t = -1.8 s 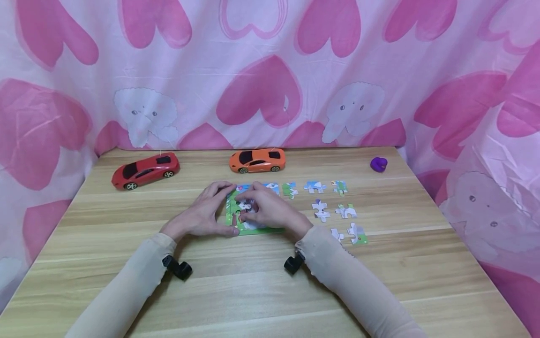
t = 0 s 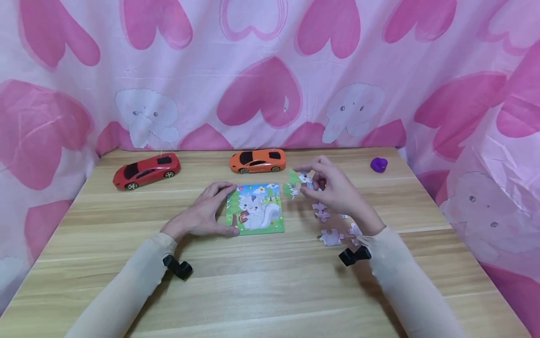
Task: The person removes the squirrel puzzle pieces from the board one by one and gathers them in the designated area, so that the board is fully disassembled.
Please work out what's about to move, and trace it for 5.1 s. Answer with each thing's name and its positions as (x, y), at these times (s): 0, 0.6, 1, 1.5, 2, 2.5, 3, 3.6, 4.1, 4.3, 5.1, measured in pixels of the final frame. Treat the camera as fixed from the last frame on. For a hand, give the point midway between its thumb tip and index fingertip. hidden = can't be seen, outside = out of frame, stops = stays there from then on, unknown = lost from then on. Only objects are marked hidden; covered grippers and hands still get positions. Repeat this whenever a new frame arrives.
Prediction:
green and white puzzle edge piece: (299, 179) (297, 202) (296, 209) stops
right hand: (299, 181) (296, 205) (295, 211) (294, 212) (295, 212) (295, 202) (276, 186) (246, 200) (243, 216) (242, 219) (239, 221)

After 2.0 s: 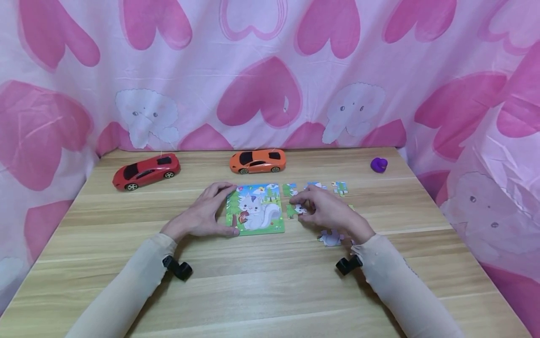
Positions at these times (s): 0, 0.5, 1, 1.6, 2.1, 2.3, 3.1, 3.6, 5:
puzzle corner piece with trunk and acorn: (237, 223) (237, 223) (237, 223) (237, 223) (237, 223) (237, 223) (237, 223) (239, 221) (251, 197)
right hand: (295, 212) (294, 202) (275, 186) (246, 201) (243, 216) (242, 220) (239, 222) (240, 222) (253, 197)

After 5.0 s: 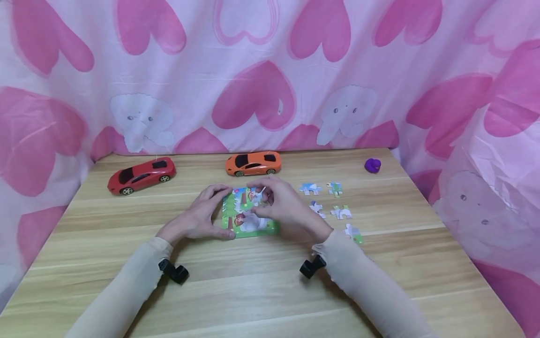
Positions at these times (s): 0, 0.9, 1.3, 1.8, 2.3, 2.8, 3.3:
puzzle corner piece with trunk and acorn: (247, 199) (295, 189) (296, 209) (295, 229) (295, 235) stops
right hand: (249, 199) (295, 190) (298, 211) (297, 229) (296, 236) stops

